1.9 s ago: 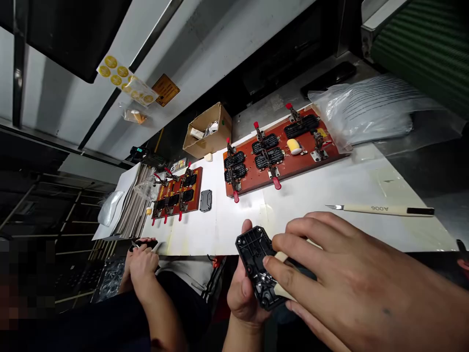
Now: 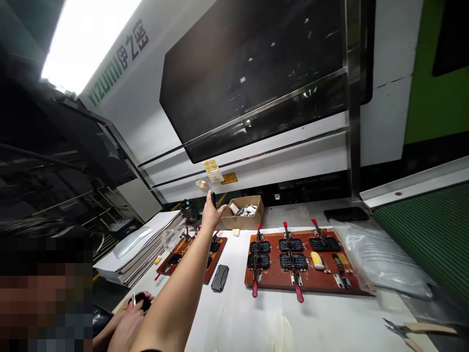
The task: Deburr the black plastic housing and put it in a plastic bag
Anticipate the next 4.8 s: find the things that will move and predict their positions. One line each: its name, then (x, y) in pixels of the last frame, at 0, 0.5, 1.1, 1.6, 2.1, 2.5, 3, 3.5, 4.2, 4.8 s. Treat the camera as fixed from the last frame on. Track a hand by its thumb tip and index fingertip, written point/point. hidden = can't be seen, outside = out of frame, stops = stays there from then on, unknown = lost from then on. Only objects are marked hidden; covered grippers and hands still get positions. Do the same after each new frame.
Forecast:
black plastic housing: (213, 199) (185, 194) outside outside outside outside outside outside outside outside
left hand: (225, 201)/(227, 202) (202, 194)/(191, 189) outside outside outside outside outside outside outside outside

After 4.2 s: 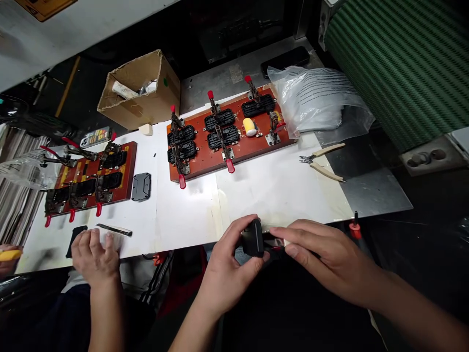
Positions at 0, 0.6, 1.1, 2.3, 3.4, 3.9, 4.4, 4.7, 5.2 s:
black plastic housing: (253, 239) (255, 242) (266, 259) (232, 210) (234, 208) stops
cream-handled craft knife: (286, 243) (279, 253) (305, 196) (315, 201) stops
yellow sponge block: (249, 127) (249, 127) (249, 127) (246, 200) (244, 187) (253, 211) (247, 207) (251, 208) (260, 206)
left hand: (264, 253)/(257, 217) (267, 257)/(259, 222) (283, 281)/(277, 236) (245, 224)/(226, 195) (245, 222)/(230, 196) stops
right hand: (290, 250)/(268, 232) (288, 258)/(268, 243) (296, 197)/(294, 192) (241, 209)/(237, 197) (233, 197)/(234, 190) (243, 209)/(234, 205) (248, 214)/(237, 212) (250, 214)/(239, 210) (248, 206)/(242, 202)

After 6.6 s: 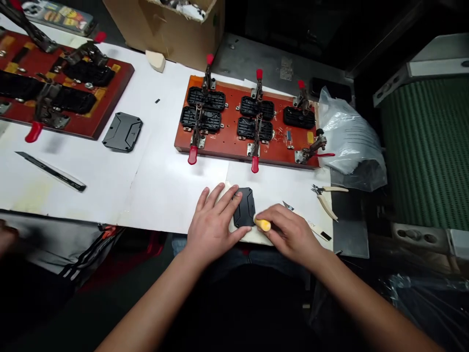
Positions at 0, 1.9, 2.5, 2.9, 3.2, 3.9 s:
black plastic housing: (244, 207) (187, 279) (182, 282) (175, 270) (200, 261) (244, 269)
yellow sponge block: (262, 224) (280, 123) stops
orange air blow gun: hidden hidden (249, 285) (270, 290) (306, 276) (313, 254)
left hand: (246, 226)/(241, 195) (193, 288)/(182, 252) (151, 287)/(147, 264) (127, 271)/(130, 257) (211, 265)/(201, 243) (255, 252)/(241, 237)

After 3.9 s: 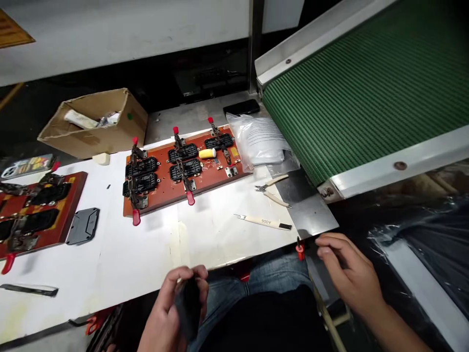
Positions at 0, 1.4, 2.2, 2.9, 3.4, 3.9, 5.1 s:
black plastic housing: (188, 307) (203, 244) (211, 272) (205, 261) (204, 260) (214, 253) (210, 281)
small clear plastic bag: hidden (263, 152) (218, 263) (223, 259) (220, 257) (221, 250) (197, 303)
left hand: (189, 285)/(192, 273) (200, 249)/(201, 236) (202, 270)/(203, 272) (200, 254)/(197, 252) (199, 262)/(199, 257) (204, 270)/(207, 242) unknown
right hand: (325, 248)/(316, 241) (257, 154)/(264, 154) (221, 252)/(217, 252) (238, 258)/(233, 258) (228, 266)/(219, 265) (227, 275)/(219, 279) (215, 265)/(220, 271)

